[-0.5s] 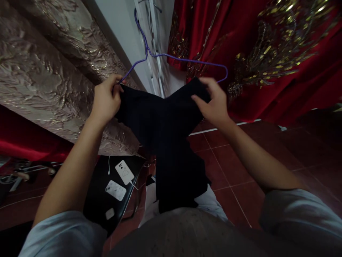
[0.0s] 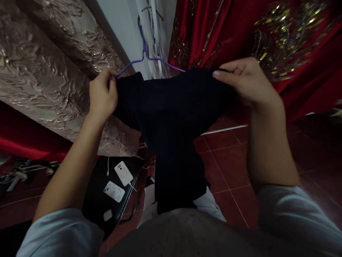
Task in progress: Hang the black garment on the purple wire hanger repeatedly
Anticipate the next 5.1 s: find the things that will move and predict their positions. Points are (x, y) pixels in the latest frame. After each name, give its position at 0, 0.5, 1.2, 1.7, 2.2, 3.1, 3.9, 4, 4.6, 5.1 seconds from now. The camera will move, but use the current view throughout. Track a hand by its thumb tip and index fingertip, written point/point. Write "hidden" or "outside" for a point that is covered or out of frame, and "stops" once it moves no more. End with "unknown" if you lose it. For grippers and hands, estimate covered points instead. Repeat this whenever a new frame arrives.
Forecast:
black garment: (174, 128) (173, 125) (173, 127) (167, 160) (167, 130) (165, 119) (167, 126) (169, 126) (171, 126) (172, 127)
purple wire hanger: (152, 68) (151, 67) (130, 69) (141, 128) (178, 61) (159, 74) stops
white clothing tag: hidden hidden hidden hidden (170, 118) (167, 139) (165, 136) (162, 135) (157, 129) (150, 116)
left hand: (115, 75)/(121, 77) (127, 85)/(125, 78) (130, 81)/(125, 82) (165, 121)/(150, 122) (120, 103)/(141, 107) (150, 133)/(151, 132) (170, 144)/(168, 136) (171, 143)/(170, 136) (157, 125)/(155, 121) (157, 113)/(146, 104)
right hand: (209, 74)/(213, 85) (225, 74)/(214, 79) (212, 57)/(189, 69) (164, 122)/(161, 94) (193, 92)/(204, 67) (169, 127)/(172, 128) (172, 137)/(174, 147) (170, 138)/(169, 144) (170, 144)/(174, 150) (170, 146)/(174, 152)

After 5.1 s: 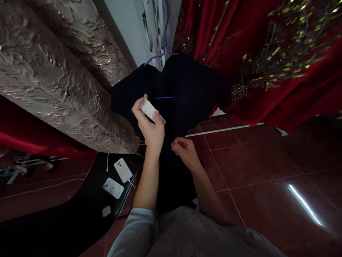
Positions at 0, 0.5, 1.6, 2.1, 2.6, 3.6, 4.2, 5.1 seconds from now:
black garment: (174, 125) (171, 127) (171, 131) (176, 136) (176, 148) (174, 141) (171, 139) (181, 121)
purple wire hanger: (165, 66) (165, 66) (165, 66) (165, 66) (165, 66) (165, 66) (173, 63) (166, 52)
left hand: (160, 110)/(148, 100) (159, 137)/(157, 125) (174, 82)/(171, 83) (120, 93)/(126, 102) (142, 104)/(147, 109) (153, 130)/(151, 125) (126, 100)/(122, 106) (137, 68)/(136, 69)
right hand: (171, 144)/(175, 150) (173, 139)/(174, 146) (172, 77)/(174, 89) (157, 115)/(164, 120) (188, 127)/(188, 131) (176, 95)/(177, 89) (190, 91)/(200, 98) unknown

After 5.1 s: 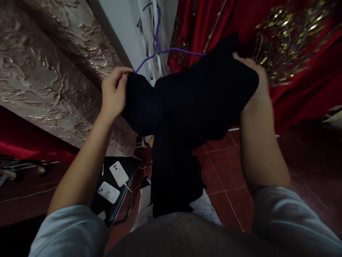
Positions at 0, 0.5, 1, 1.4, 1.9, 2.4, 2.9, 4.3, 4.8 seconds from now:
black garment: (176, 125) (178, 123) (180, 118) (168, 159) (166, 129) (167, 126) (168, 125) (164, 132) (174, 136)
purple wire hanger: (161, 59) (167, 57) (165, 24) (139, 128) (139, 76) (156, 73) (145, 73) stops
left hand: (132, 73)/(132, 73) (132, 90)/(131, 87) (133, 83)/(138, 80) (133, 151)/(142, 137) (116, 110)/(101, 92) (159, 128)/(156, 123) (166, 145)/(152, 133) (158, 91)/(160, 92) (124, 116)/(127, 112)

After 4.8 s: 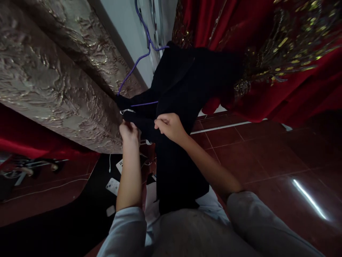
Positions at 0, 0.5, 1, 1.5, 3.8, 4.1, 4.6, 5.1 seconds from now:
black garment: (179, 132) (179, 159) (177, 166) (173, 145) (178, 121) (178, 119) (165, 163) (173, 121)
purple wire hanger: (152, 66) (152, 66) (152, 66) (152, 66) (154, 45) (133, 46) (139, 120) (184, 40)
left hand: (127, 113)/(130, 109) (174, 122)/(175, 122) (166, 121)/(171, 129) (141, 128)/(139, 127) (127, 78)/(128, 86) (131, 77)/(126, 85) (168, 119)/(166, 113) (135, 101)/(142, 98)
right hand: (156, 121)/(158, 130) (202, 127)/(199, 131) (162, 141)/(163, 137) (166, 82)/(164, 83) (267, 32)/(219, 53) (255, 14)/(197, 62) (169, 120)/(171, 87) (208, 79)/(224, 43)

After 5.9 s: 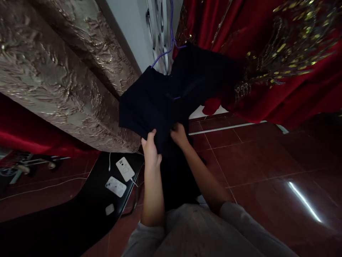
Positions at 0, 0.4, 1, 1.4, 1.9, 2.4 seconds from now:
left hand: (154, 129)/(150, 127) (154, 134)/(149, 131) (160, 135)/(154, 132) (151, 136)/(139, 129) (175, 140)/(175, 140) (170, 137)/(167, 136)
right hand: (165, 127)/(170, 128) (170, 120)/(176, 128) (177, 120)/(181, 129) (177, 131)/(183, 142) (178, 133)/(179, 144) (178, 134)/(177, 143)

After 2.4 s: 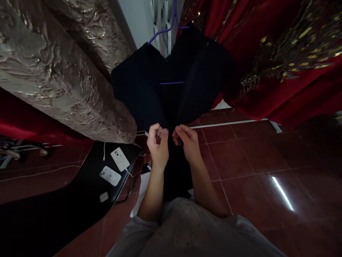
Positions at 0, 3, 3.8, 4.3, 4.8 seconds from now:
black garment: (172, 114) (177, 118) (175, 153) (178, 157) (176, 158)
left hand: (166, 130)/(164, 128) (129, 93)/(128, 94) (191, 125)/(195, 125) (188, 101)/(192, 100) (163, 132)/(162, 133)
right hand: (176, 127)/(174, 137) (163, 123)/(164, 131) (188, 126)/(199, 112) (186, 108)/(178, 109) (174, 128)/(179, 128)

